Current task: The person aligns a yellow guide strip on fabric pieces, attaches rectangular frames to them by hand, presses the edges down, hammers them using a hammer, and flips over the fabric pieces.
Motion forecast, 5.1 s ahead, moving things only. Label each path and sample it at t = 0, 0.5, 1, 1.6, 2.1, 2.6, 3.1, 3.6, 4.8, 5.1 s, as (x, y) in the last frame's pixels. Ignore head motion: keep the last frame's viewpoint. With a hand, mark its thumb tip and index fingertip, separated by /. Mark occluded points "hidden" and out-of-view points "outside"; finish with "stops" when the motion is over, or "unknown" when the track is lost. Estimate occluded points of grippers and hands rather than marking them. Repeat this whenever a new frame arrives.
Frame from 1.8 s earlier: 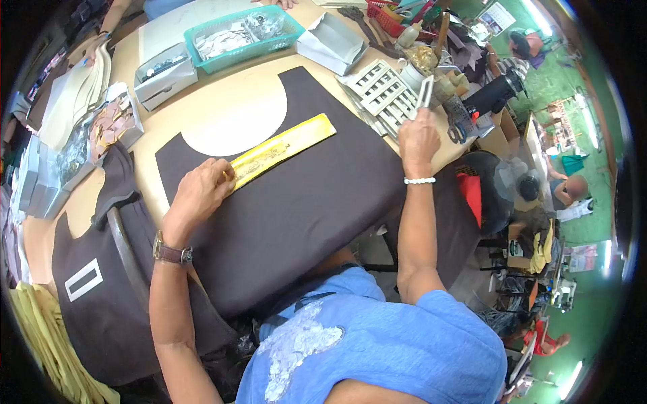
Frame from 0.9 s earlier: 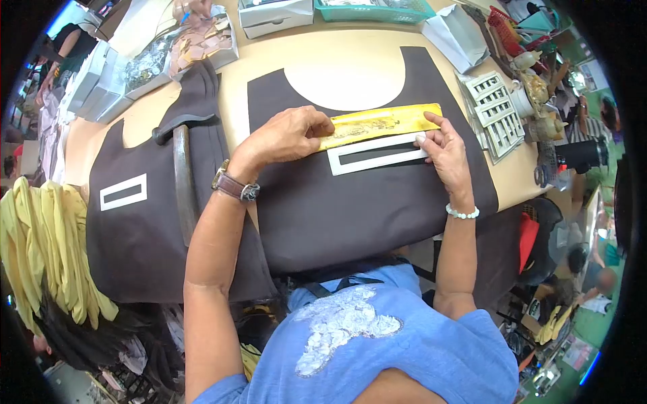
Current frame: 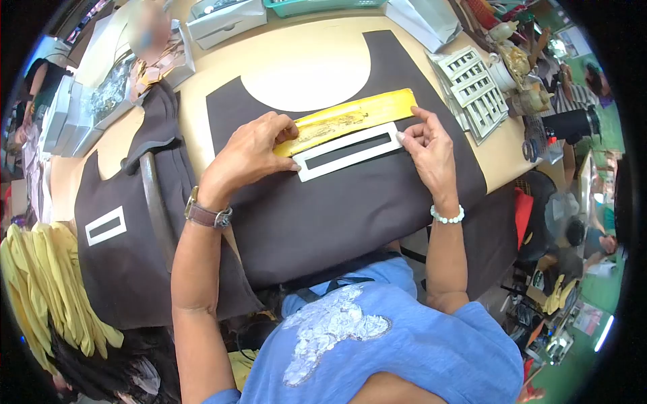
yellow guide strip: (342, 119) (343, 120) (345, 116) (292, 63) stops
white rectangular frame: (348, 151) (346, 151) (345, 152) (352, 148) (346, 152) (345, 151) (352, 151) (350, 154) (294, 293) outside
dark brown fabric piece: (344, 192) (344, 192) (344, 192) (344, 192) (344, 192) (344, 192) (344, 192) (344, 192) (320, 286) (186, 399)
left hand: (294, 166)/(291, 135) (295, 168)/(291, 136) (292, 166)/(294, 143) (278, 197)/(303, 175) (278, 196)/(305, 174) (273, 197)/(306, 174) (274, 195)/(306, 173) (269, 208)/(290, 183) (238, 371)/(213, 344) unknown
right hand: (400, 134)/(410, 112) (398, 137)/(411, 115) (394, 143)/(393, 137) (301, 191)/(302, 158) (337, 187)/(340, 146) (380, 161)/(387, 132) (318, 195)/(323, 175) (420, 143)/(425, 135) (421, 202)/(408, 164) outside/(125, 395)

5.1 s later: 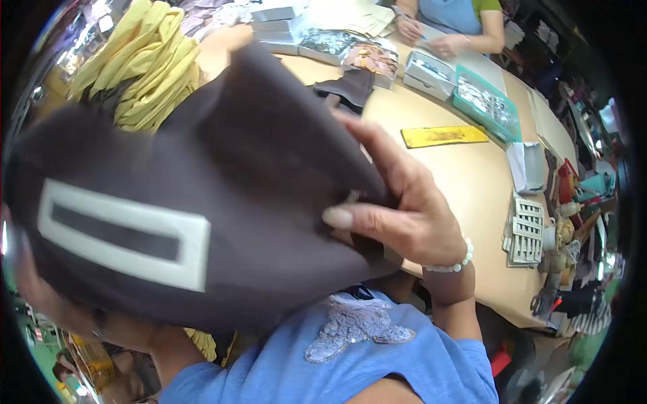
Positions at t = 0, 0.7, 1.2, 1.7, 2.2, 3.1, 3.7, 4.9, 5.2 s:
white rectangular frame: (121, 234) (261, 92) (267, 84) (261, 94) (267, 94) stops
dark brown fabric piece: (217, 222) (271, 160) (274, 146) (267, 153) (271, 154) (274, 161) (273, 148) (266, 147) (266, 147)
hammer: (332, 101) hidden hidden hidden hidden hidden hidden (364, 139) (311, 129)
left hand: (37, 242)/(18, 217) (203, 77)/(212, 58) (216, 78)/(215, 63) (185, 147)/(174, 135) (267, 99)/(264, 84) (274, 105)/(283, 99) (281, 102)/(274, 84) (311, 110)/(308, 93) (299, 96)/(298, 83)
right hand: (325, 224)/(322, 120) (337, 116)/(356, 90) (342, 97)/(367, 83) (341, 96)/(371, 82) (345, 92)/(378, 82) (317, 236)/(309, 207) (347, 109)/(348, 101) (366, 113)/(373, 97) (315, 109)/(331, 93)

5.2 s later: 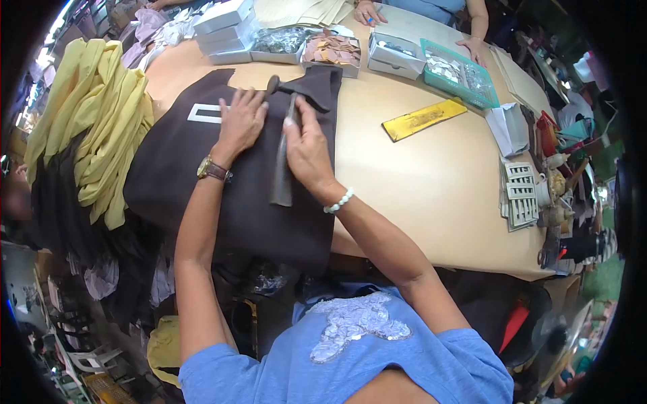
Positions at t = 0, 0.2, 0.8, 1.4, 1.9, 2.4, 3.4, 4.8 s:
hammer: (286, 143) (273, 147) stops
dark brown fabric piece: (475, 301) (475, 301) (475, 301) (475, 301) (475, 301) (525, 314) (474, 208) (435, 212)
left hand: (263, 108)/(259, 93) (212, 105)/(208, 93) (218, 107)/(198, 96) (214, 105)/(205, 94) (295, 149)/(278, 109) (409, 214)/(404, 181) (427, 203)/(423, 174) (414, 257)/(416, 218)
right hand: (287, 122)/(301, 99) (271, 156)/(288, 123) (261, 106)/(275, 87) (349, 146)/(363, 122) (486, 281)/(498, 284) (494, 282)/(496, 279) (496, 142)/(482, 125) (489, 163)/(488, 149)

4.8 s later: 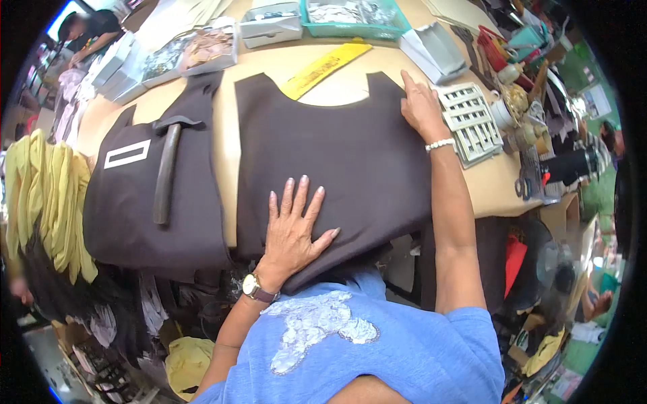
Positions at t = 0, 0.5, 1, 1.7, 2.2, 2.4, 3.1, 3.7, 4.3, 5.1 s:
yellow guide strip: (323, 69) (323, 69) (323, 69) (323, 69) (317, 73) (315, 60) (322, 141) (333, 143) (333, 143) (332, 148)
dark brown fabric piece: (334, 177) (319, 173) (328, 184) (330, 190) stops
left hand: (333, 232)/(320, 189) (333, 230)/(320, 188) (299, 247)/(277, 193) (336, 188)/(313, 145) (333, 191)/(307, 149) (328, 186)/(307, 148) (321, 194)/(305, 168) (295, 203)/(272, 169) (303, 191)/(268, 144) (273, 169)/(248, 141)
right hand: (410, 96)/(405, 80) (388, 105)/(406, 66) (414, 173)/(428, 151) (404, 172)/(419, 148) (325, 71)/(310, 64) (338, 51)/(329, 50) (361, 167)/(375, 135) (410, 182)/(432, 162) (431, 146)/(452, 127) (421, 149)/(426, 138)

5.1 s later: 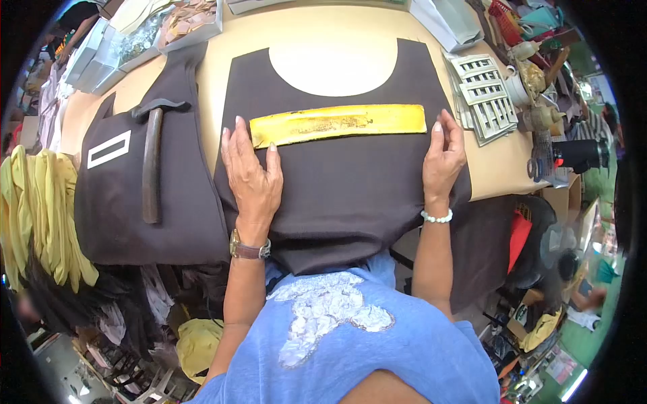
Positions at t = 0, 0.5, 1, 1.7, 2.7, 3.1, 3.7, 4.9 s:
left hand: (271, 148)/(239, 119) (264, 154)/(248, 122) (266, 153)/(261, 126) (268, 153)/(263, 130) (284, 154)/(286, 130) (291, 157)/(290, 136) stops
right hand: (438, 124)/(443, 112) (438, 126)/(442, 117) (435, 129)/(438, 114) (420, 140)/(424, 123) (414, 141)/(418, 123) stops

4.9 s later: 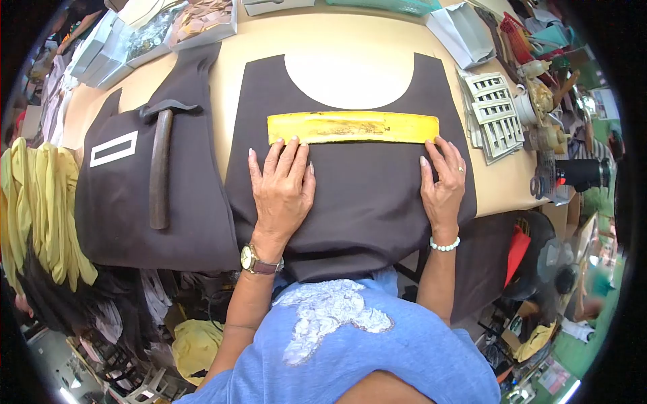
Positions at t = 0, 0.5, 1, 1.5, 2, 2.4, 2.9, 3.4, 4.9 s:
yellow guide strip: (354, 127) (354, 126) (354, 126) (353, 128) (370, 125) (362, 124) (351, 125) (372, 125) (359, 124)
left hand: (305, 168)/(304, 144) (306, 168)/(305, 143) (327, 163)/(320, 135) (324, 154)/(315, 145) (308, 131)/(318, 130) (305, 142)/(317, 135) (316, 170)/(328, 135) (311, 137)/(328, 133) (301, 138)/(327, 102)
right hand: (425, 160)/(428, 143) (425, 160)/(428, 143) (425, 159)/(430, 142) (426, 154)/(428, 142) (426, 160)/(432, 145) (426, 160)/(430, 142) (424, 158)/(430, 141) (465, 136)/(466, 129) (409, 156)/(410, 142)

